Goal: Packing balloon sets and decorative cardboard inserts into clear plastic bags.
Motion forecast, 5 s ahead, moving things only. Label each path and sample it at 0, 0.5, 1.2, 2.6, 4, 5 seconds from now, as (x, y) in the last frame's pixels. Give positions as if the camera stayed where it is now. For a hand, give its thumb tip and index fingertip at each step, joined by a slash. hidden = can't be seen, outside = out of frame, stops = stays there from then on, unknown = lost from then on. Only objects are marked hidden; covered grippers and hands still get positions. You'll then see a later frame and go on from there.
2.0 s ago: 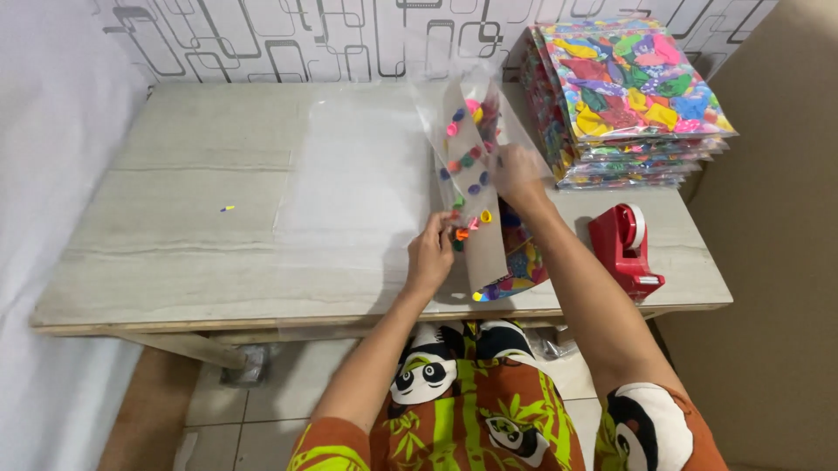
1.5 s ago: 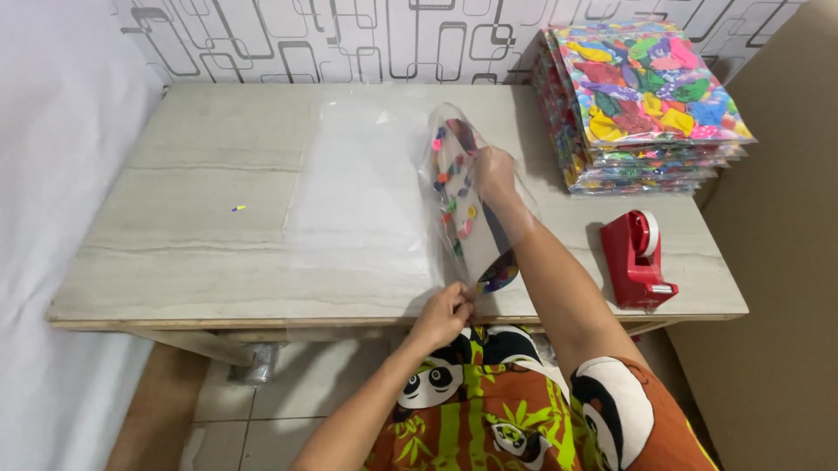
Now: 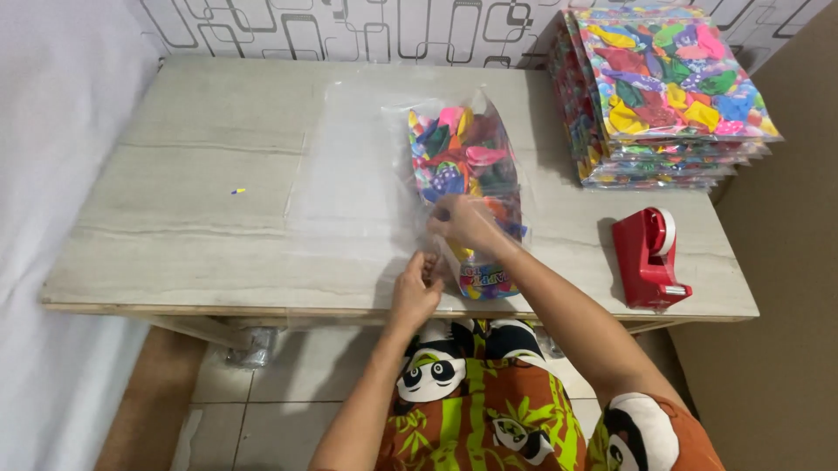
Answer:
colorful cardboard card of balloons: (466, 200) (467, 225) (474, 231) (472, 247) (483, 266) (474, 218)
clear plastic bag: (467, 194) (467, 216) (471, 222) (470, 230) (481, 246) (475, 202)
left hand: (440, 278)/(435, 261) (395, 174)/(390, 147) (414, 198)/(388, 177) (400, 128)/(400, 135) (420, 127)/(424, 124) (426, 226)/(414, 196)
right hand: (425, 229)/(434, 224) (440, 282)/(442, 277) (448, 240)/(448, 215) (504, 126)/(513, 137) (522, 127)/(522, 129) (568, 219)/(578, 204)

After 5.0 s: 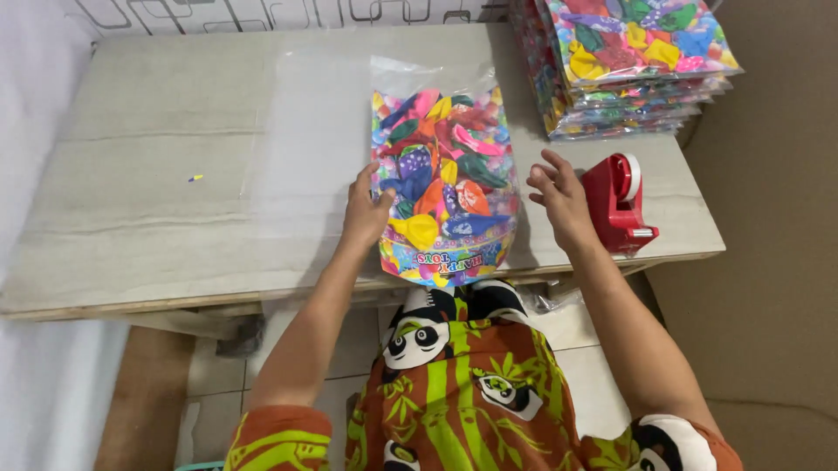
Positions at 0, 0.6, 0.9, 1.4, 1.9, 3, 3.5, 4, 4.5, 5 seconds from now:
colorful cardboard card of balloons: (441, 181) (442, 176) (409, 158) (404, 153) (424, 148) (405, 138) (405, 132) (399, 130) (405, 137) (405, 139)
clear plastic bag: (440, 164) (440, 165) (408, 149) (403, 146) (424, 146) (406, 144) (408, 143) (401, 143) (407, 150) (408, 149)
left hand: (392, 193)/(377, 163) (429, 242)/(436, 231) (411, 236)/(421, 223) (423, 216)/(437, 199) (386, 207)/(395, 181) (372, 229)/(362, 207) (369, 233)/(370, 212) (355, 234)/(351, 217) (360, 236)/(346, 214) (384, 254)/(378, 241)
right hand: (532, 171)/(543, 154) (477, 248)/(468, 257) (456, 226)/(458, 224) (445, 208)/(441, 206) (468, 199)/(447, 200) (407, 234)/(403, 212) (390, 218)/(390, 195) (396, 234)/(399, 199) (474, 228)/(493, 217) (481, 187)/(479, 183)

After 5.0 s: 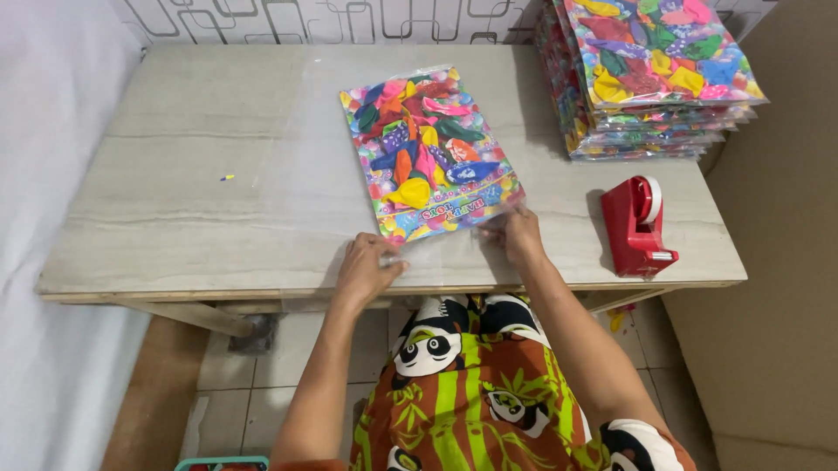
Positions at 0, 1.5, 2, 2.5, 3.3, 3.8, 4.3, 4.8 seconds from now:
colorful cardboard card of balloons: (429, 153) (476, 140) (474, 180) (465, 182) (463, 188) (462, 188) (467, 182) (465, 181)
clear plastic bag: (432, 164) (473, 153) (475, 189) (465, 190) (464, 198) (463, 197) (468, 191) (465, 190)
left hand: (402, 263)/(397, 251) (399, 199)/(392, 182) (421, 227)/(426, 214) (470, 188)/(469, 170) (463, 156)/(452, 145) (454, 144)/(448, 127) (466, 189)/(463, 165) (469, 208)/(464, 181)
right hand: (501, 204)/(499, 199) (521, 219)/(543, 204) (560, 203)/(567, 182) (481, 187)/(485, 169) (478, 152)/(487, 141) (473, 141)/(483, 128) (484, 188)/(488, 169) (481, 198)/(486, 177)

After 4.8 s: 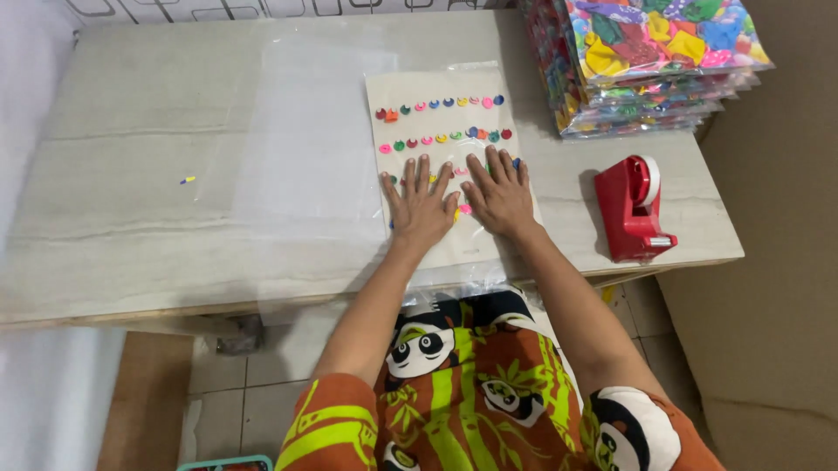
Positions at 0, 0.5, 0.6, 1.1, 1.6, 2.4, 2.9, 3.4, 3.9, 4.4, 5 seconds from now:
left hand: (454, 195)/(447, 166) (404, 243)/(400, 214) (398, 263)/(403, 244) (404, 293)/(408, 285) (400, 254)/(398, 255) (482, 261)/(490, 245) (497, 264)/(497, 236) stops
right hand: (466, 184)/(471, 159) (520, 232)/(530, 201) (524, 251)/(533, 217) (543, 280)/(536, 251) (539, 240)/(538, 236) (534, 220)/(550, 222) (532, 226)/(532, 218) (562, 226)/(568, 212) (667, 227)/(665, 228) (668, 234)/(669, 245) (665, 252)/(668, 251)

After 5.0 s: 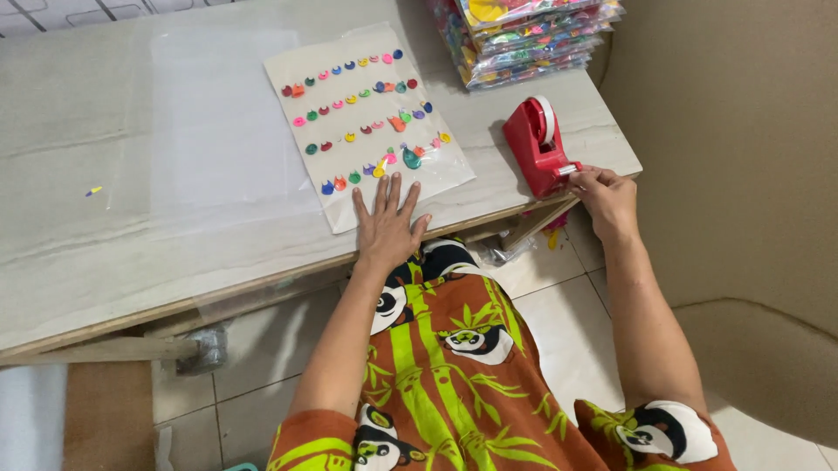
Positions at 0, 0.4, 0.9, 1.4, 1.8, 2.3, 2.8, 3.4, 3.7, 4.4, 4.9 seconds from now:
left hand: (430, 215)/(418, 186) (430, 215)/(418, 186) (431, 215)/(418, 186) (431, 215)/(419, 186) (430, 214)/(417, 186) (431, 214)/(419, 184) (431, 214)/(419, 185) (441, 205)/(427, 178) (426, 205)/(419, 178) (395, 234)/(382, 204) (395, 233)/(382, 203)
right hand: (570, 173)/(574, 173) (570, 175)/(570, 178) (569, 176)/(572, 174) (571, 177)/(574, 179) (551, 210)/(553, 210) (443, 159)/(446, 159) (445, 158)/(451, 142) (457, 168)/(453, 147) (456, 172)/(447, 156) (540, 158)/(538, 150) (564, 160)/(567, 161)

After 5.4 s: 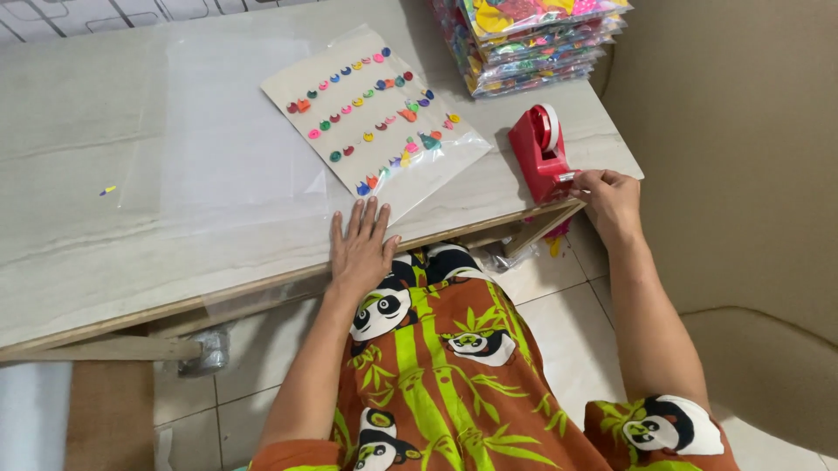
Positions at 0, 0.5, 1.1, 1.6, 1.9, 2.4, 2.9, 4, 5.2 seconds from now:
colorful cardboard card of balloons: (373, 123) (374, 123) (372, 124) (372, 122) (375, 120) (370, 126) (372, 127) (336, 99) (388, 167)
clear plastic bag: (373, 123) (374, 123) (372, 124) (372, 122) (375, 120) (370, 126) (372, 127) (336, 99) (388, 167)
left hand: (399, 237)/(387, 208) (400, 237)/(387, 208) (398, 238)/(385, 208) (399, 238)/(385, 208) (399, 238)/(386, 208) (342, 202)/(347, 169) (332, 191)/(340, 164) (296, 167)/(295, 141) (383, 162)/(374, 141)
right hand: (572, 175)/(573, 181) (571, 182)/(574, 184) (473, 202)/(475, 198) (388, 192)/(389, 190) (389, 190)/(391, 171) (457, 138)/(466, 127) (462, 133)/(478, 123) (418, 44)/(403, 30) (394, 151)/(396, 135)

